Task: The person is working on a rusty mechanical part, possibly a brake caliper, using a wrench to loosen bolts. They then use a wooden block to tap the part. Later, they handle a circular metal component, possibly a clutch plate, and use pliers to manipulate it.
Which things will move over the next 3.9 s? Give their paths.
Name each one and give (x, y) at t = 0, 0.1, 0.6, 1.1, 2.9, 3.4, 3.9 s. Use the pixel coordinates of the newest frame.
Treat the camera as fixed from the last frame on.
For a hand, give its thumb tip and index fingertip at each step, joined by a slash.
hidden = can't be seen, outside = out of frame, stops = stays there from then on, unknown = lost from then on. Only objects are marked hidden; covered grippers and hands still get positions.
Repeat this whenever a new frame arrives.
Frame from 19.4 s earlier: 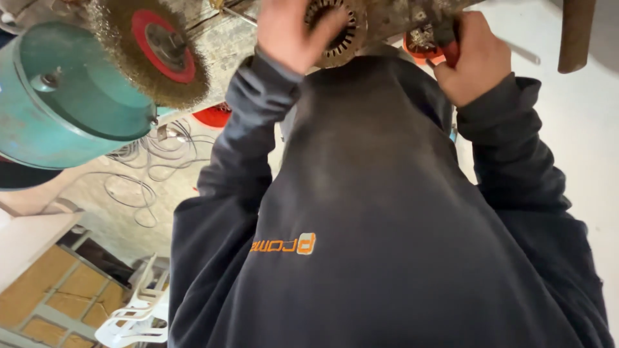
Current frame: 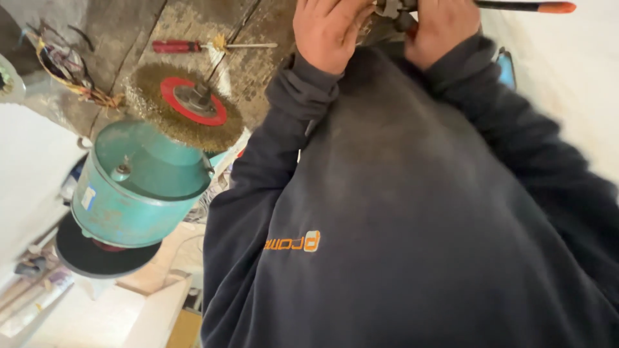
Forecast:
round slotted metal motor stator: (354, 10) (354, 11) (353, 9) hidden (336, 20) stops
red and black handled pliers: (400, 10) (405, 16) (396, 22) outside (397, 17) (397, 16) hidden
right hand: (417, 30)/(420, 11) (430, 34)/outside (416, 40)/(425, 13) (459, 10)/outside (435, 25)/outside (421, 16)/(425, 4) unknown

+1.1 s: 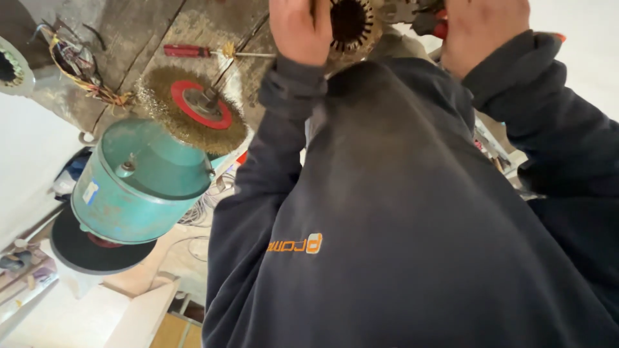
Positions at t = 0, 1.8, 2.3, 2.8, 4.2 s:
round slotted metal motor stator: hidden (347, 31) (349, 36) (350, 35) (322, 34)
red and black handled pliers: (414, 14) (406, 33) (405, 32) hidden (390, 15)
right hand: (465, 31)/(460, 17) (442, 43)/(441, 19) (428, 33)/(433, 22) unknown

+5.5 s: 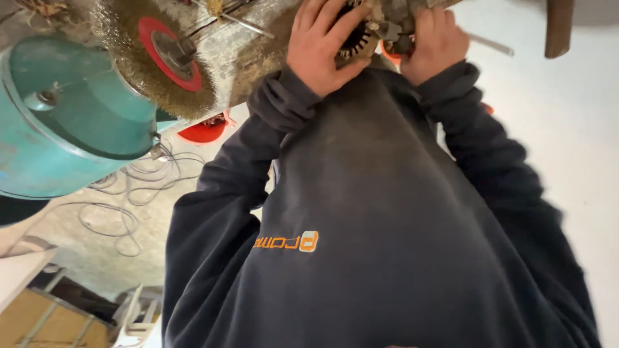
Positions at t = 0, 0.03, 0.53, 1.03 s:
round slotted metal motor stator: (348, 29) (346, 32) (335, 37) (330, 38)
red and black handled pliers: (398, 34) (396, 35) (387, 41) (379, 49)
left hand: (361, 55)/(360, 5) (360, 54)/(361, 6) (352, 39)/(357, 28) (346, 41)/(348, 37)
right hand: (411, 42)/(416, 21) (407, 43)/(415, 18) (409, 52)/(409, 33) (411, 50)/(411, 33)

